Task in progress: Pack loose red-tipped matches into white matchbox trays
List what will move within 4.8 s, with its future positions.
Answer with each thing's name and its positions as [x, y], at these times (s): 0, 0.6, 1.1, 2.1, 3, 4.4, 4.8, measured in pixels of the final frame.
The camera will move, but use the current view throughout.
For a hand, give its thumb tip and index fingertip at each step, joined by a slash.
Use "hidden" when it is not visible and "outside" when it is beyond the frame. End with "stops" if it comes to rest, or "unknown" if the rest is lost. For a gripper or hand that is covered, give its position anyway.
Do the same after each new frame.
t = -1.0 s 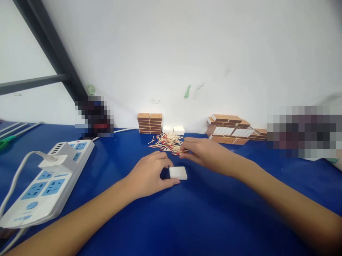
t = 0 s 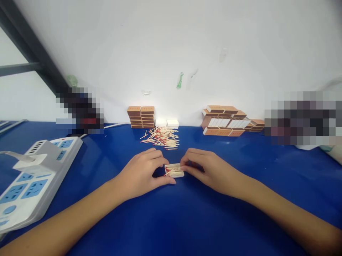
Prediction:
white matchbox tray: [174, 171] [176, 176] [175, 178] [176, 179] [177, 175] [175, 170] [174, 170]
bunch of red-tipped matches: [174, 170] [173, 175] [173, 177] [174, 180] [176, 173] stops
left hand: [177, 182]/[170, 169] [180, 188]/[172, 174] [181, 193]/[170, 176] [181, 192]/[173, 176] [178, 187]/[171, 173] [175, 179]/[169, 168] [175, 179]/[169, 167]
right hand: [184, 167]/[183, 170] [178, 176]/[181, 179] [175, 179]/[176, 181] [177, 180]/[181, 183] [175, 151]/[178, 154] [176, 153]/[178, 154] [175, 154]/[180, 156]

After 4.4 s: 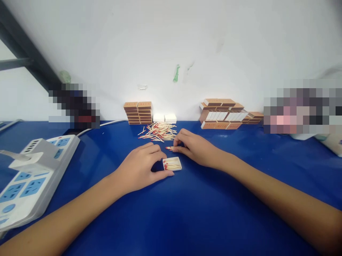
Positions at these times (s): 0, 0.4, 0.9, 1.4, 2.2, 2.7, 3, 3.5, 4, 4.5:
few red-tipped matches: [170, 148] [171, 150] [171, 150] [172, 151] [167, 163] [169, 164] stops
right hand: [173, 148]/[176, 148] [173, 149]/[178, 151] [173, 150]/[176, 150] [174, 149]/[179, 152] [170, 164]/[173, 164] [175, 162]/[177, 165] [170, 165]/[172, 165] [170, 165]/[173, 166] [168, 167]/[171, 166] [170, 168]/[172, 168]

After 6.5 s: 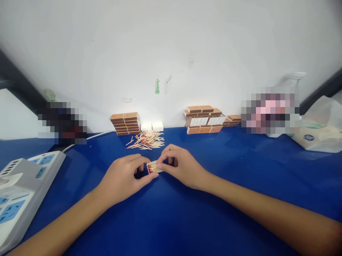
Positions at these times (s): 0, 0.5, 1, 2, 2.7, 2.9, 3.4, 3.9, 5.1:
white matchbox tray: [154, 168] [155, 170] [162, 179] [161, 178] [159, 172] [158, 170] [160, 172] [160, 173] [161, 176]
few red-tipped matches: hidden hidden hidden [160, 146] [165, 143] [171, 152] [165, 163] [160, 173] [161, 174]
left hand: [156, 173]/[151, 167] [157, 176]/[152, 171] [161, 187]/[158, 176] [160, 186]/[158, 175] [158, 180]/[153, 172] [157, 178]/[153, 171] [158, 179]/[155, 171] [160, 181]/[155, 173] [162, 184]/[157, 174]
right hand: [158, 166]/[159, 168] [160, 166]/[158, 168] [167, 144]/[166, 144] [163, 147]/[166, 147] [169, 143]/[172, 145] [175, 150]/[178, 152] [171, 161]/[173, 163] [167, 172]/[169, 174] [165, 174]/[164, 173]

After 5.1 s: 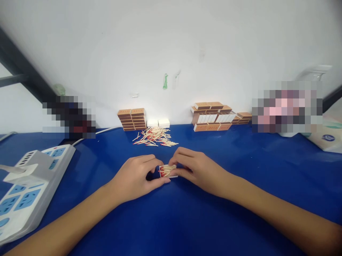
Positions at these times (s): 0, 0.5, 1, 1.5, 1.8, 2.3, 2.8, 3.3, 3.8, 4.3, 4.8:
white matchbox tray: [168, 171] [167, 172] [166, 176] [171, 174] [170, 176] [170, 176] [164, 164] [164, 168] stops
small bunch of red-tipped matches: hidden hidden hidden [170, 143] [166, 144] [172, 147] [168, 150] [164, 165] [166, 167] stops
left hand: [169, 179]/[164, 170] [168, 179]/[163, 170] [171, 184]/[164, 177] [171, 183]/[167, 171] [170, 185]/[166, 172] [169, 183]/[167, 172] [164, 171]/[159, 164] [165, 173]/[161, 167] [166, 173]/[162, 167] [166, 174]/[161, 168] [166, 174]/[165, 162]
right hand: [172, 170]/[171, 169] [174, 171]/[174, 174] [168, 177]/[169, 179] [174, 158]/[176, 160] [171, 144]/[172, 142] [177, 145]/[180, 147] [173, 151]/[175, 154] [167, 165]/[170, 166] [168, 163]/[170, 167] [170, 162]/[171, 167] [175, 152]/[176, 154]

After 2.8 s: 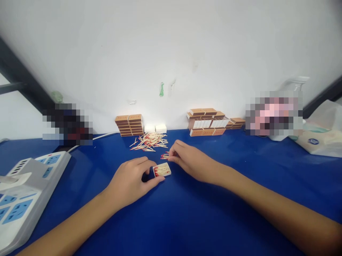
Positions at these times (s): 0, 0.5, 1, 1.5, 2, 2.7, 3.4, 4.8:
small bunch of red-tipped matches: [166, 156] [162, 172] [164, 173] stops
left hand: [161, 177]/[157, 171] [163, 179]/[159, 173] [164, 180]/[159, 174] [164, 180]/[159, 174] [164, 181]/[163, 168] [164, 181]/[164, 171] [165, 183]/[167, 171] [167, 185]/[165, 171]
right hand: [170, 157]/[172, 159] [164, 171]/[167, 172] [166, 169]/[168, 173] [168, 168]/[169, 173] [172, 158]/[174, 160] [172, 176]/[174, 175] [172, 172]/[173, 174] [168, 172]/[170, 174]

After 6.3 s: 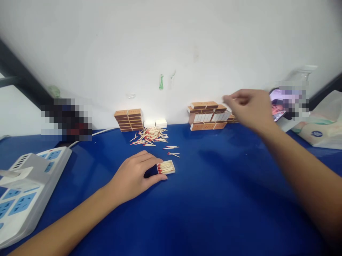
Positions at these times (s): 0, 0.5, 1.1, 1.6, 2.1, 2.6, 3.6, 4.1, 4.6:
white matchbox tray: [166, 168] [166, 167] [158, 151] [158, 152] [159, 153] [161, 152] [154, 165] [150, 150] hidden
brown matchbox sleeve: [238, 113] [239, 114] [199, 120] [174, 144] [173, 145] [175, 144] [161, 161] [157, 149] [125, 107]
left hand: [167, 177]/[165, 164] [165, 175]/[163, 161] [157, 159]/[153, 151] [158, 158]/[154, 152] [159, 161]/[158, 151] [160, 161]/[158, 148] [165, 173]/[160, 147] [154, 154]/[149, 140] [156, 156]/[153, 151]
right hand: [224, 101]/[225, 106] [234, 114]/[240, 122] [198, 122]/[208, 115] [172, 153]/[176, 142] [175, 144]/[174, 145] [175, 143]/[171, 136] [165, 169]/[159, 149] [164, 156]/[163, 145] [121, 112]/[124, 108]

